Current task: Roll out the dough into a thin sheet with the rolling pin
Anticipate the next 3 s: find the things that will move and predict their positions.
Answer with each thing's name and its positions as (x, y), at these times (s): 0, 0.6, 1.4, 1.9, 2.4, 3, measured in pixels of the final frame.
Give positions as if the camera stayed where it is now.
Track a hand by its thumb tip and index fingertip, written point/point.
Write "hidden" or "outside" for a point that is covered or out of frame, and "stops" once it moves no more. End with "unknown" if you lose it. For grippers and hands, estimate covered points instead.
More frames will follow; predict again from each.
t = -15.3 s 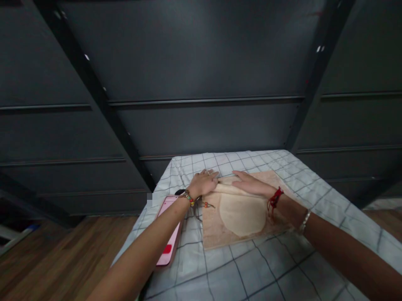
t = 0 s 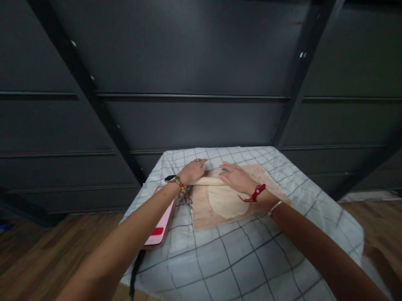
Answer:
wooden rolling pin: (214, 181) (229, 179) (232, 182) (229, 189) (231, 181) (231, 189)
left hand: (205, 166)/(208, 162) (215, 169)/(217, 165) (221, 174)/(220, 163) (222, 176)/(220, 166) (221, 181)/(221, 168) (224, 179)/(222, 167)
right hand: (221, 177)/(221, 179) (240, 186)/(238, 179) (240, 174)/(235, 167) (237, 177)/(234, 168) (237, 172)/(234, 164) (238, 178)/(233, 169)

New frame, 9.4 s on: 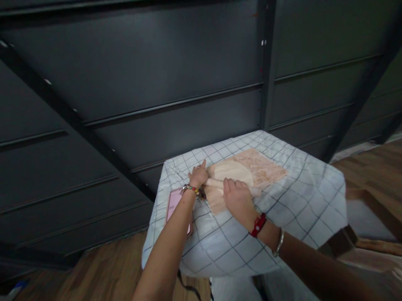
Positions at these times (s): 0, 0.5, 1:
wooden rolling pin: (229, 186) (223, 198) (225, 186)
right hand: (227, 190)/(225, 181) (223, 206)/(218, 192) (238, 193)/(221, 188)

